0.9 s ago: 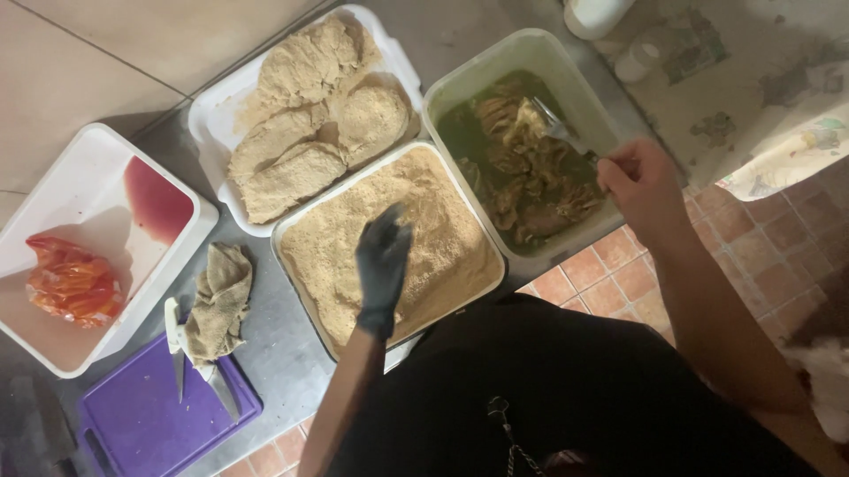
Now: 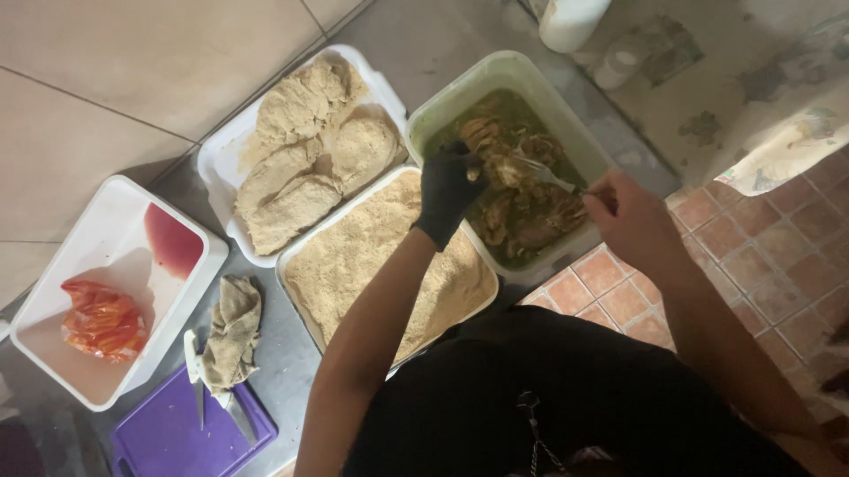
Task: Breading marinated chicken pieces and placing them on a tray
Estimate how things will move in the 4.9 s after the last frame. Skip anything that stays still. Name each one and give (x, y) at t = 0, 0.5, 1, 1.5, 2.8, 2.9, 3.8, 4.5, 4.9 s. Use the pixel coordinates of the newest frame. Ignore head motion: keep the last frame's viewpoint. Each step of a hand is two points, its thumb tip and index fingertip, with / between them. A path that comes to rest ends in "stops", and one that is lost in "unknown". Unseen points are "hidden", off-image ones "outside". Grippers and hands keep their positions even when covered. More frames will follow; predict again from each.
metal fork: (556, 180) (527, 198) (505, 201) (523, 195) (553, 246) stops
marinated chicken piece: (499, 166) (475, 181) (473, 192) (458, 193) (385, 279) (385, 279) hidden hidden hidden
left hand: (487, 177)/(482, 166) (468, 186)/(462, 184) (478, 197)/(463, 190) (458, 192)/(448, 192) (360, 329)/(342, 312) (355, 332)/(335, 314) (329, 338)/(301, 319) (363, 289)/(327, 279) (297, 288)/(330, 247)
right hand: (586, 203)/(595, 198) (556, 214)/(556, 207) (521, 207)/(523, 210) (539, 212)/(546, 213) (414, 295)/(381, 247) (416, 268)/(395, 238) (326, 305)/(352, 289) (397, 224)/(390, 205) (342, 310)/(312, 290)

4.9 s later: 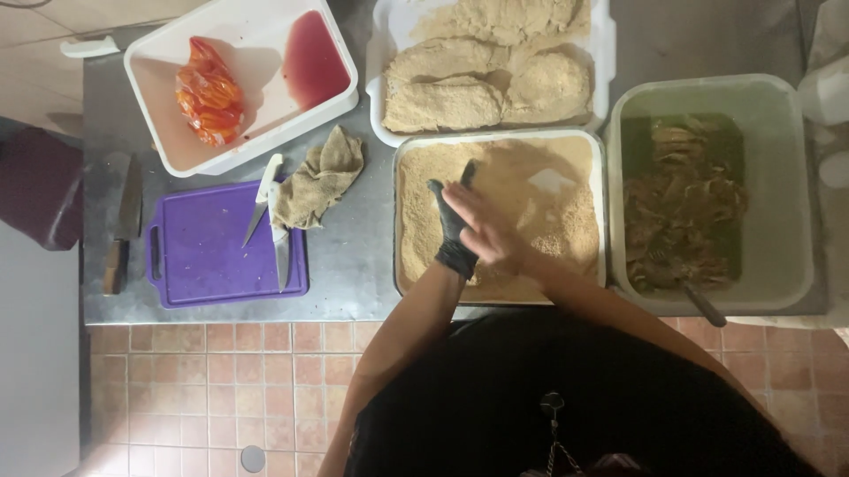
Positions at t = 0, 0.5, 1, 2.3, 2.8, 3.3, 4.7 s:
left hand: (431, 181)/(474, 163) (406, 166)/(462, 176) (392, 196)/(429, 187) (440, 169)/(486, 176) (412, 204)/(439, 163) (450, 197)/(465, 173) (354, 216)/(343, 182)
right hand: (462, 227)/(446, 192) (470, 196)/(466, 163) (465, 179)/(467, 159) (463, 216)/(443, 169) (428, 228)/(416, 174) (413, 223)/(429, 195) (535, 189)/(527, 116)

